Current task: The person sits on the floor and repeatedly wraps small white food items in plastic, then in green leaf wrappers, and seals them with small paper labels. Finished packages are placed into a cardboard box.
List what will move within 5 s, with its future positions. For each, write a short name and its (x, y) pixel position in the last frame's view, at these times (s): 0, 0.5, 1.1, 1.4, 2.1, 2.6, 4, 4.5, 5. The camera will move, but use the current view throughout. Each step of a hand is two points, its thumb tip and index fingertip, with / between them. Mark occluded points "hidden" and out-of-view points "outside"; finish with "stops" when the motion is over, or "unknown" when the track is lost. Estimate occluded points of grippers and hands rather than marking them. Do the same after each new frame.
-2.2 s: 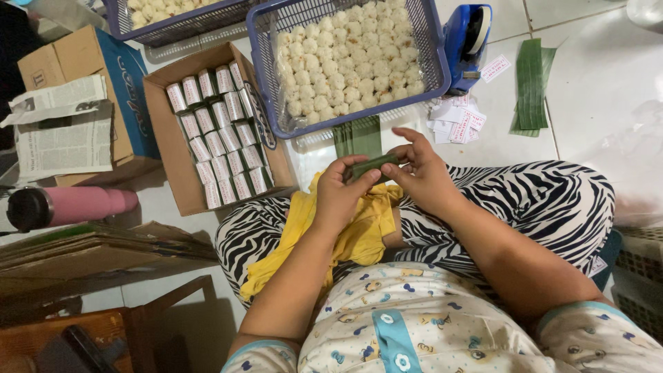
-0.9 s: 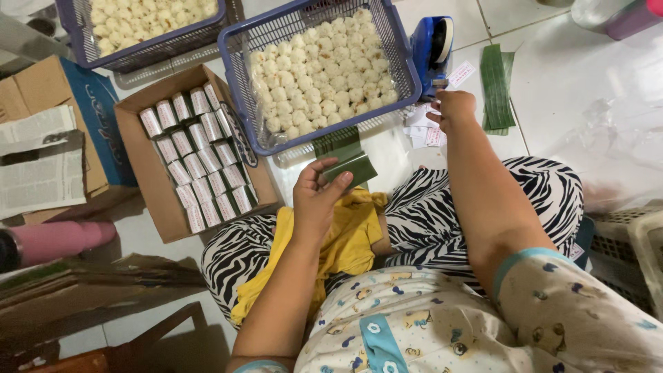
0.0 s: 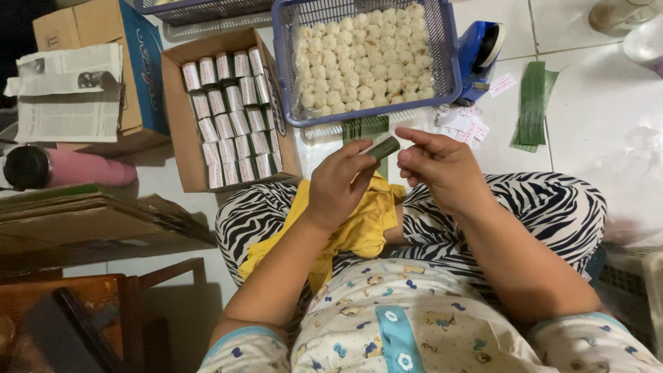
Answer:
labeled green leaf package: (380, 148) (373, 165) (388, 176) (384, 180) (229, 104) (235, 100) stops
translucent plastic sheet: hidden hidden hidden hidden hidden hidden (432, 81) (316, 96) (325, 107)
left hand: (375, 167)/(370, 155) (372, 178)/(365, 163) (382, 204)/(374, 169) (377, 203)/(371, 158) (242, 107)/(215, 103) (236, 100)/(224, 100) (309, 127)/(311, 127) (300, 129)/(303, 130) (308, 110)/(311, 108)
right hand: (407, 157)/(401, 138) (385, 168)/(405, 135) (396, 192)/(389, 158) (391, 203)/(389, 155) (386, 175)/(386, 144) (390, 162)/(403, 151) (435, 83)/(433, 80) (337, 113)/(337, 114) (331, 106)/(331, 104)

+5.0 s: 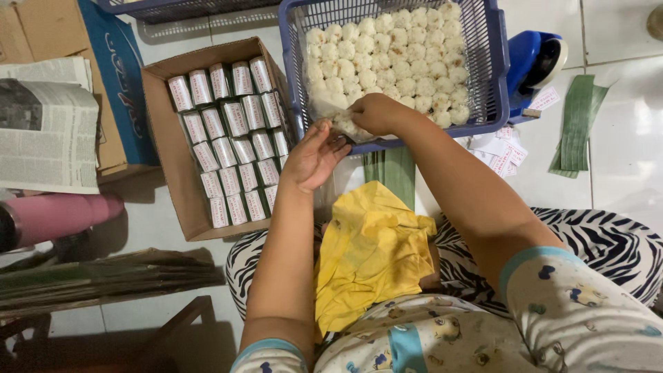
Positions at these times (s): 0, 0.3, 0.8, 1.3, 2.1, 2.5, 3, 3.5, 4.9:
translucent plastic sheet: (340, 118) (334, 113) (334, 117) (347, 119) (370, 115) (365, 108) (402, 161) (420, 197) (434, 214)
small white rice ball: hidden hidden hidden hidden (369, 113) (369, 110) (406, 169) (416, 199) (422, 219)
left hand: (324, 128)/(326, 125) (321, 134)/(327, 132) (318, 135)/(323, 133) (316, 138)/(323, 138) (316, 139)/(321, 142) (328, 147)/(312, 129) (371, 161)/(368, 136) (380, 173)/(410, 158) (412, 212)/(430, 179)
right hand: (347, 119)/(345, 114) (354, 134)/(343, 105) (358, 133)/(341, 119) (357, 126)/(349, 103) (352, 115)/(353, 110) (366, 120)/(356, 98) (416, 169)/(400, 128) (421, 205)/(459, 141) (465, 220)/(465, 210)

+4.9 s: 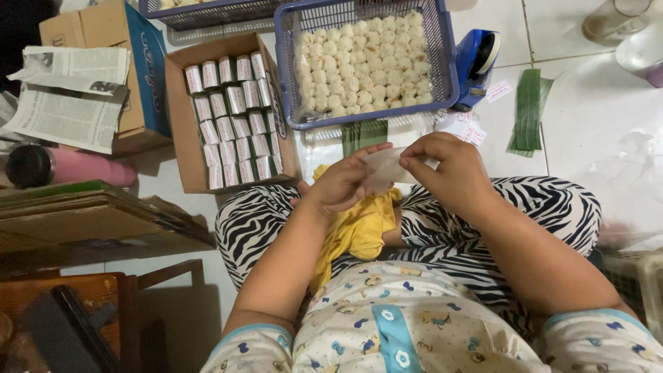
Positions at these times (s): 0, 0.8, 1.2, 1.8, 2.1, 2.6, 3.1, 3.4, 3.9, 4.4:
translucent plastic sheet: (388, 168) (397, 167) (401, 171) (402, 174) (402, 171) (386, 177) (384, 177) (413, 148) (406, 148) (406, 149)
small white rice ball: (379, 172) (381, 168) (385, 172) (388, 172) (388, 173) (384, 178) (384, 178) (414, 152) (406, 148) (406, 152)
green leaf wrapper: (365, 135) (365, 135) (365, 135) (365, 135) (365, 135) (365, 135) (365, 135) (365, 135) (376, 150) (380, 151)
left hand: (373, 170)/(391, 146) (397, 177)/(381, 134) (397, 184)/(370, 139) (402, 188)/(383, 147) (398, 181)/(397, 169) (383, 169)/(386, 161) (373, 165)/(383, 165) (378, 152)/(355, 146) (370, 151)/(348, 149) (381, 164)/(349, 136)
right hand: (407, 164)/(409, 157) (402, 161)/(406, 136) (412, 149)/(415, 139) (410, 173)/(411, 162) (407, 176)/(406, 155) (418, 177)/(400, 162) (404, 189)/(402, 168) (416, 150)/(412, 143) (405, 149)/(405, 139) (407, 152)/(407, 142)

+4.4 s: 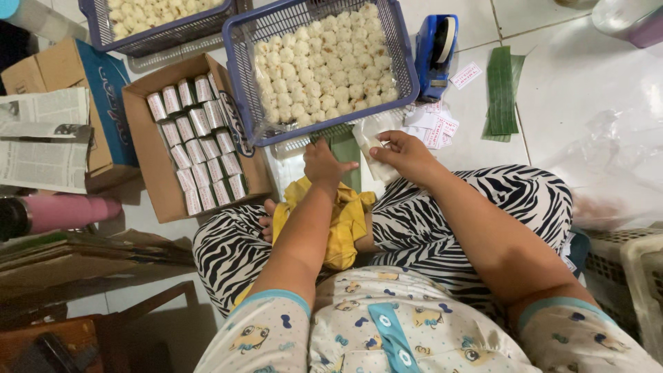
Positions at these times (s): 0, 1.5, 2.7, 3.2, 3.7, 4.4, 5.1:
translucent plastic sheet: (375, 148) (359, 149) (353, 162) (362, 156) hidden hidden hidden
small white rice ball: (375, 151) (360, 149) hidden hidden hidden hidden hidden
green leaf wrapper: (345, 155) (352, 179) (314, 223) (325, 207) (350, 194) (353, 203) (318, 208)
left hand: (357, 164)/(322, 139) (330, 146)/(357, 142) (357, 180)/(363, 169) (362, 172)/(369, 164) (373, 183)/(378, 167) (357, 178)/(362, 167) (337, 167)/(346, 152)
right hand: (374, 152)/(377, 140) (365, 158)/(370, 142) (365, 196)/(337, 197) (366, 195)/(363, 178) (383, 175)/(380, 160) (382, 176)/(375, 166) (363, 191)/(363, 166)

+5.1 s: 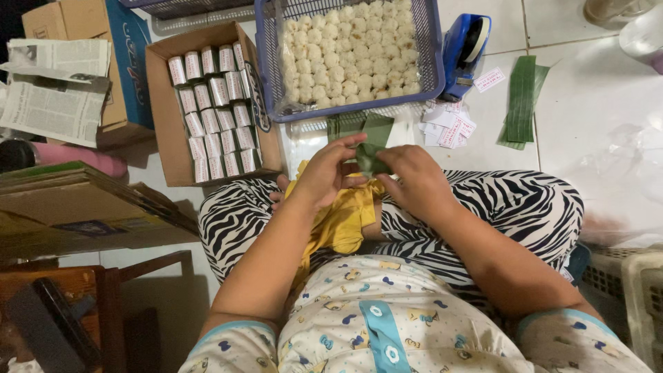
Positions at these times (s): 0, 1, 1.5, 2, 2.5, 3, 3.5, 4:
green leaf wrapper: (372, 160) (393, 143) (381, 146) (377, 146) (375, 151) (370, 160) (358, 157) (361, 163)
clear plastic outer wrapper: hidden hidden (307, 150) (371, 148) (374, 151) (371, 155) stops
left hand: (356, 153)/(365, 140) (327, 137)/(292, 133) (312, 135)/(297, 135) (381, 164)/(367, 133) (372, 154)/(364, 140) (369, 164)/(369, 152) (350, 161)/(342, 144) (355, 163)/(349, 147)
right hand: (379, 178)/(383, 154) (400, 147)/(399, 137) (389, 153)/(387, 141) (386, 149)/(386, 141) (389, 152)/(384, 145) (379, 161)/(372, 157) (439, 126)/(438, 120) (445, 117)/(441, 116)

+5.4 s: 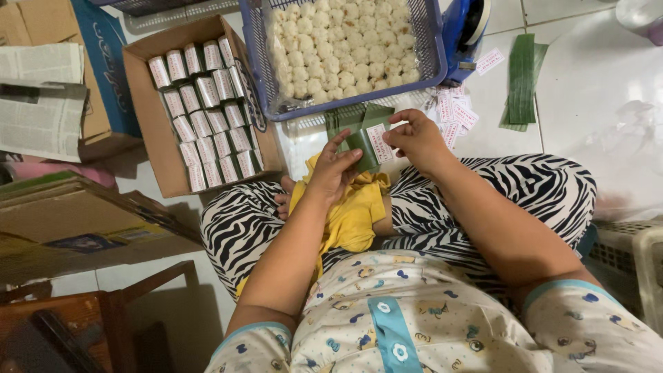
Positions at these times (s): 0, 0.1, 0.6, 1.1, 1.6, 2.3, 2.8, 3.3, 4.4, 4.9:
green leaf wrapper: (359, 150) (359, 151) (357, 151) (358, 150) (372, 159) (370, 165) (360, 165) (356, 163) (358, 156) (361, 150)
clear plastic outer wrapper: (368, 141) (368, 141) (365, 143) (366, 142) (374, 148) (370, 165) (361, 164) (356, 163) (358, 156) (361, 150)
white paper label with red print: (379, 143) (378, 144) (365, 152) (363, 150) (376, 161) (372, 165) (364, 161) hidden hidden hidden
left hand: (357, 152)/(349, 131) (359, 154)/(348, 133) (359, 155)/(346, 132) (359, 154)/(343, 131) (373, 159)/(371, 144) (367, 160)/(366, 151) (358, 153)/(358, 146) (367, 171)/(358, 155) (356, 161)/(349, 148) (359, 155)/(354, 141)
right hand: (386, 136)/(392, 122) (385, 137)/(392, 122) (375, 145)/(381, 132) (377, 145)/(381, 133) (397, 128)/(400, 102) (379, 156)/(378, 146) (378, 179)/(368, 164) (379, 177)/(371, 153) (468, 65)/(462, 63) (433, 77)/(442, 78)

